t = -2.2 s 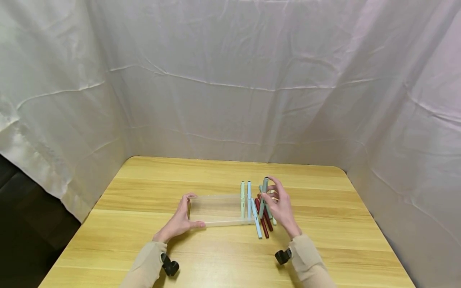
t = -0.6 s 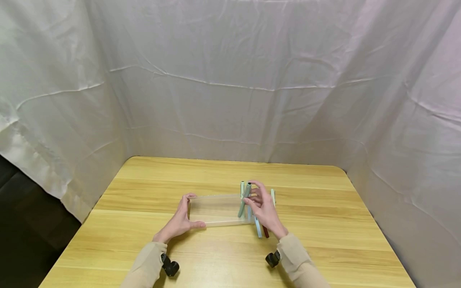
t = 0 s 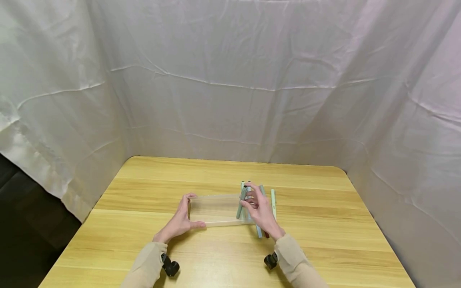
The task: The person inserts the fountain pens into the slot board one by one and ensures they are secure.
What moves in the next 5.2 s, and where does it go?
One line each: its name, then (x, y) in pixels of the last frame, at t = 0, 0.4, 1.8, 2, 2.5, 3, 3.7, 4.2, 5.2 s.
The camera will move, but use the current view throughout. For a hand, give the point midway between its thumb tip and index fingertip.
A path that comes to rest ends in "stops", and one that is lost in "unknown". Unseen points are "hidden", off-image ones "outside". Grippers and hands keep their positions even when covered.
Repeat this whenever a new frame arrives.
right hand: (244, 193) (241, 195) (238, 191) (238, 190) (237, 190) (237, 189) (245, 189) (259, 190) (275, 193)

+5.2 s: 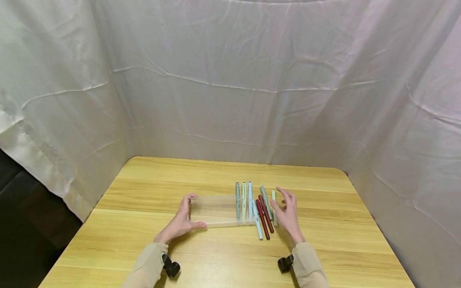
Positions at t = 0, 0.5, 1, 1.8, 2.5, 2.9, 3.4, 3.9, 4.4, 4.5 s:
right hand: (275, 194) (277, 198) (277, 201) (278, 201) (279, 203) stops

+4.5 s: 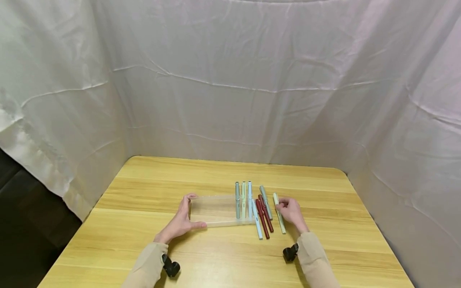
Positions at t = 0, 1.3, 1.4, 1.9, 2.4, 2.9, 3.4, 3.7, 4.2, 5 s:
pale green fountain pen: (279, 213) (279, 204) (279, 204) (276, 204) (264, 203) (251, 203) (246, 202) (243, 200) (238, 203) (236, 204)
right hand: (279, 204) (277, 195) (277, 194) (274, 193) (266, 192) (255, 195) (248, 193) (244, 193) (240, 194) (237, 194)

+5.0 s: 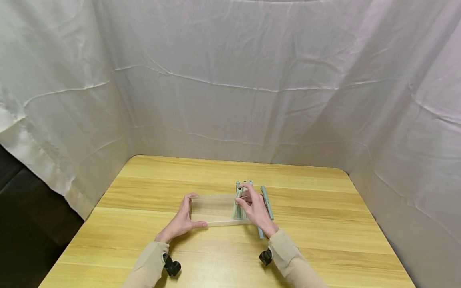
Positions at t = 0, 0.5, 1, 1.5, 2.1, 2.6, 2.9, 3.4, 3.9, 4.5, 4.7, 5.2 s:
right hand: (238, 193) (236, 194) (234, 192) (232, 190) (232, 189) (232, 188) (236, 188) (254, 192) (272, 198) (273, 200) (272, 201) (272, 204)

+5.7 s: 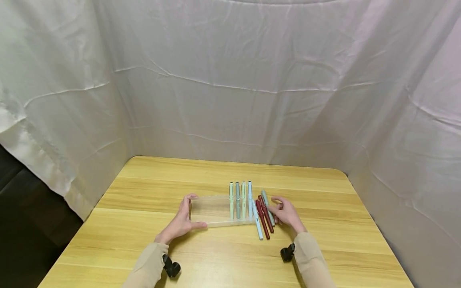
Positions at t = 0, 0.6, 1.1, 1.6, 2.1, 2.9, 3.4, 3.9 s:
gray-green fountain pen: (269, 208) (271, 213) (271, 215) (272, 215) (272, 217) (273, 215) (272, 211) (269, 207)
right hand: (271, 203) (270, 202) (270, 202) (270, 202) (270, 204) (271, 202) (270, 197) (267, 193)

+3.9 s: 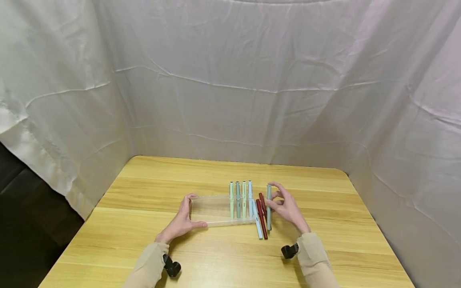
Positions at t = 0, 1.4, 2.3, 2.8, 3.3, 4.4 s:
gray-green fountain pen: (269, 206) (251, 199) (240, 198) (234, 199) (231, 200) (227, 203)
right hand: (267, 193) (253, 187) (243, 187) (238, 189) (233, 191) (228, 196)

